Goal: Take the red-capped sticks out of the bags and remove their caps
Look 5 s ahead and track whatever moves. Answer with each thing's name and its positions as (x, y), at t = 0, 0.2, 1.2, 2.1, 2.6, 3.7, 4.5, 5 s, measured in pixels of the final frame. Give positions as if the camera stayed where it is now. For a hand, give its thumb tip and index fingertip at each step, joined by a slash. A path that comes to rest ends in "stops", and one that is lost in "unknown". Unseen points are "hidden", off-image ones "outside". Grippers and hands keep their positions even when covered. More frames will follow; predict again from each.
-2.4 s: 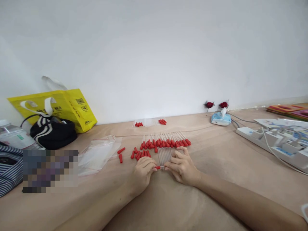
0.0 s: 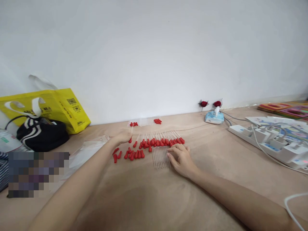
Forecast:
red rubber cap: (135, 144) (135, 144) (135, 144) (120, 134) (116, 131) (150, 172) (116, 151) hidden
clear glass stick: (138, 137) (138, 137) (138, 137) (127, 132) (123, 129) (155, 170) (173, 148) hidden
right hand: (169, 154)/(167, 154) (168, 155)/(166, 150) (168, 163)/(166, 165) (173, 155)/(170, 158) (173, 154)/(169, 156) (158, 170)/(156, 171) (179, 154)/(173, 151) (175, 156)/(170, 156)

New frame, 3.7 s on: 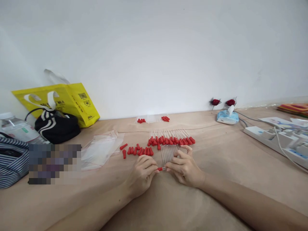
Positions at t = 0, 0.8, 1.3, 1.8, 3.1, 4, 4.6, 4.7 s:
red rubber cap: (160, 169) (124, 146) hidden hidden hidden hidden hidden hidden
clear glass stick: (165, 168) (182, 147) hidden hidden hidden hidden hidden hidden
red rubber cap: hidden hidden hidden hidden (160, 166) (160, 169) (117, 144) (119, 145)
clear glass stick: hidden hidden hidden hidden (165, 165) (165, 168) (165, 147) (162, 150)
left hand: (158, 169)/(159, 172) (127, 148)/(125, 146) (143, 142)/(140, 144) unknown
right hand: (168, 168)/(165, 169) (190, 153)/(183, 150) (185, 155)/(179, 155) (183, 156)/(179, 155) (168, 165)/(164, 165) (172, 167)/(168, 168) (171, 153)/(164, 150) (166, 153)/(161, 152)

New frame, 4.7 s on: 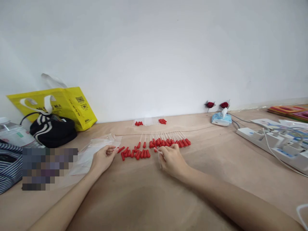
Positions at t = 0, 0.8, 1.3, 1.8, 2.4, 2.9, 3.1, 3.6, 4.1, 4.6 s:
red rubber cap: (139, 145) (139, 145) (146, 153) (156, 164) (158, 169) (149, 164) (135, 151) (121, 151) hidden hidden
clear glass stick: (141, 137) (141, 137) (152, 148) (166, 163) (164, 168) (170, 161) (171, 154) (153, 153) hidden hidden
red rubber cap: (144, 145) (144, 145) (144, 145) (144, 145) (144, 145) (144, 145) (144, 145) (144, 145) (144, 145) (139, 140)
left hand: (118, 149)/(116, 149) (132, 147)/(129, 148) (140, 140)/(135, 146) (153, 165)/(154, 166) (155, 169)/(156, 172) (147, 165)/(150, 167) (131, 153)/(134, 151) (129, 151)/(125, 150) (142, 145)/(137, 148) (140, 143)/(137, 146)
right hand: (163, 155)/(158, 155) (164, 156)/(166, 159) (181, 151)/(179, 153) (171, 165)/(167, 157) (170, 169)/(166, 168) (177, 163)/(172, 162) (178, 158)/(176, 158) (157, 156)/(156, 156) (153, 160)/(153, 157) (180, 153)/(177, 152)

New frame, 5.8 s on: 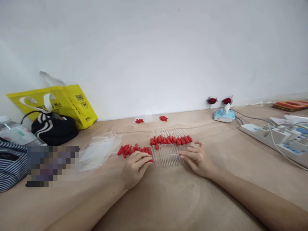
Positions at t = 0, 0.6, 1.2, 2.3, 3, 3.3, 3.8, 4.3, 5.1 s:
red rubber cap: (151, 160) (131, 149) hidden hidden hidden hidden hidden hidden hidden
clear glass stick: (176, 155) (182, 147) hidden hidden hidden hidden hidden hidden hidden
red rubber cap: hidden hidden (150, 139) (157, 162) (159, 172) (158, 171) (131, 148) (119, 151) hidden
clear glass stick: hidden hidden hidden (164, 160) (165, 170) (164, 169) (170, 147) (167, 147) hidden
left hand: (149, 160)/(152, 159) (140, 148)/(136, 147) (154, 142)/(152, 141) (158, 165)/(161, 159) (158, 172)/(159, 174) (156, 171)/(157, 175) (129, 152)/(132, 146) (128, 151)/(122, 149) (151, 140)/(148, 145)
right hand: (182, 156)/(177, 155) (188, 152)/(183, 154) (181, 158)/(177, 156) (164, 162)/(161, 158) (168, 171)/(166, 169) (168, 170)/(167, 170) (179, 154)/(169, 148) (172, 150)/(168, 152) (183, 145)/(179, 144)

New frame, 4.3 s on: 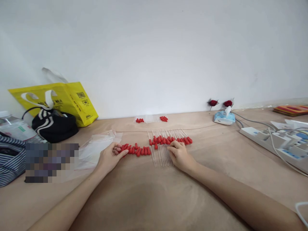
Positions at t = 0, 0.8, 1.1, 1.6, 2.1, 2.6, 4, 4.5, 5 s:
red rubber cap: hidden (151, 143) (152, 142) (147, 151) (153, 165) (143, 164) hidden hidden hidden
clear glass stick: hidden hidden hidden (161, 146) (161, 164) (167, 161) hidden hidden hidden
red rubber cap: hidden hidden hidden hidden hidden (155, 147) (155, 147) (153, 146) (150, 144)
left hand: (128, 150)/(121, 148) (151, 140)/(148, 145) (155, 138)/(153, 138) (148, 151)/(148, 153) (153, 167)/(154, 165) (143, 165)/(146, 168) (138, 147)/(136, 148) (156, 145)/(152, 147) (151, 144)/(150, 148)
right hand: (172, 150)/(167, 153) (183, 146)/(178, 145) (181, 147)/(178, 146) (173, 154)/(171, 144) (164, 166)/(159, 164) (170, 162)/(166, 163) (164, 159)/(166, 157) (179, 154)/(178, 157) (179, 154)/(177, 155)

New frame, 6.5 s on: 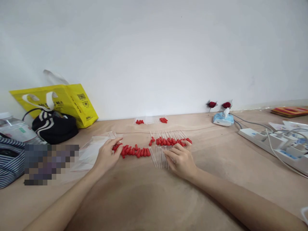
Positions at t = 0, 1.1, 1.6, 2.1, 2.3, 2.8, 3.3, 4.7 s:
red rubber cap: (152, 142) hidden (152, 140) (150, 163) (152, 166) (155, 169) (156, 170) (134, 142)
clear glass stick: hidden hidden hidden (162, 161) (161, 164) (162, 168) (163, 169) (159, 147)
left hand: (123, 146)/(124, 139) (157, 139)/(153, 142) (155, 136)/(153, 136) (152, 163)/(153, 161) (154, 166)/(156, 164) (153, 168)/(154, 172) (151, 169)/(153, 172) (135, 144)/(134, 137)
right hand: (167, 155)/(164, 155) (145, 169)/(150, 164) (151, 161)/(154, 161) (169, 163)/(166, 153) (165, 165)/(161, 163) (168, 168)/(166, 168) (168, 170)/(166, 170) (161, 149)/(160, 151)

